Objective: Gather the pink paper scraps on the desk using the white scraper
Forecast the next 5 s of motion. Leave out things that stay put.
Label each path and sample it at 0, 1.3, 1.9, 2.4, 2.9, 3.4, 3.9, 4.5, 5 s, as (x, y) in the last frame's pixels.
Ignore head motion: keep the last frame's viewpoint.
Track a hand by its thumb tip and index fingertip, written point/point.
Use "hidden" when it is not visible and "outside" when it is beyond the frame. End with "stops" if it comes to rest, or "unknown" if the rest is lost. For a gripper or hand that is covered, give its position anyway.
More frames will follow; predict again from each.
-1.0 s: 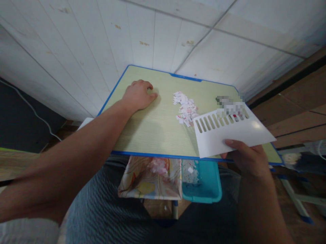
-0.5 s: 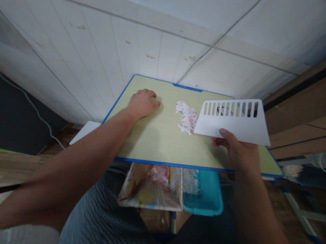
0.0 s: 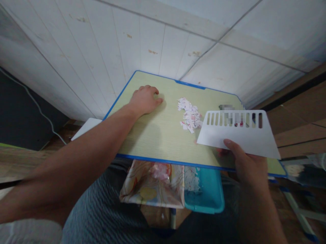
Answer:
white slotted plastic scraper: (237, 132) (223, 117) (223, 123) (216, 125) (221, 121) (218, 126) (220, 123) (216, 126) (213, 129)
left hand: (160, 99)/(159, 96) (155, 99)/(154, 97) (150, 112)/(148, 104) (151, 116)/(149, 107) stops
right hand: (221, 141)/(225, 148) (208, 125)/(208, 128) (209, 128)/(211, 132) (206, 130)/(210, 132) (206, 127)/(210, 129) (208, 131)/(211, 132) (213, 130)/(216, 130) (213, 133)/(214, 130) (215, 134)/(216, 129)

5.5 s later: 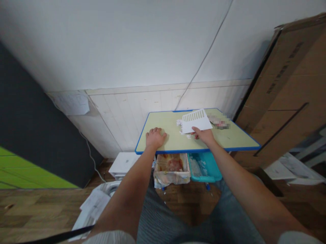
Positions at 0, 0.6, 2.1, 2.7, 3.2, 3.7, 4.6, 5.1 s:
white slotted plastic scraper: (196, 121) (196, 123) (203, 128) (198, 123) (203, 129) (206, 126) (194, 120) (202, 125)
right hand: (190, 127)/(193, 128) (192, 128)/(196, 128) (201, 132)/(204, 129) (192, 130)/(197, 130) (202, 132)/(204, 127) (203, 129)/(205, 127) (190, 126)/(193, 125) (202, 132)/(204, 131)

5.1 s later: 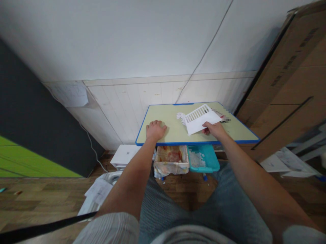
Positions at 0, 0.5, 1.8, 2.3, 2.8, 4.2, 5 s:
white slotted plastic scraper: (202, 119) (207, 121) (209, 116) (209, 120) (207, 122) (209, 116) (210, 117)
right hand: (202, 125)/(204, 124) (209, 125)/(210, 123) (204, 122)/(206, 122) (208, 126)/(209, 125) (203, 128)/(206, 127) (203, 123)/(207, 123) (205, 123)/(208, 123)

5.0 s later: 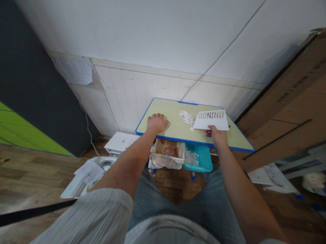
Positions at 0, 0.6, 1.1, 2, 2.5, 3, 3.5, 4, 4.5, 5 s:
right hand: (206, 125)/(209, 125) (202, 125)/(206, 126) (207, 126)/(210, 126) (203, 125)/(207, 126) (205, 127)/(208, 126) (209, 129)/(211, 126) (208, 128)/(211, 125) (215, 128)/(218, 126) (212, 127)/(216, 125) (213, 129)/(217, 127)

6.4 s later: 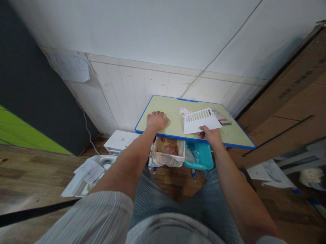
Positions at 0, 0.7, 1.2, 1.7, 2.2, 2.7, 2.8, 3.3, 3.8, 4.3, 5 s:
white slotted plastic scraper: (201, 121) (199, 121) (197, 122) (215, 117) (214, 118) (214, 118) (212, 118) (214, 119) (214, 119) (213, 121) (212, 124)
right hand: (198, 127)/(202, 128) (196, 126)/(199, 126) (194, 128)/(198, 129) (211, 122)/(213, 120) (208, 123)/(211, 122) (208, 124)/(211, 122) (209, 124)/(211, 122) (211, 124)/(213, 123) (210, 124)/(212, 122) (212, 125)/(215, 122) (213, 126)/(216, 123)

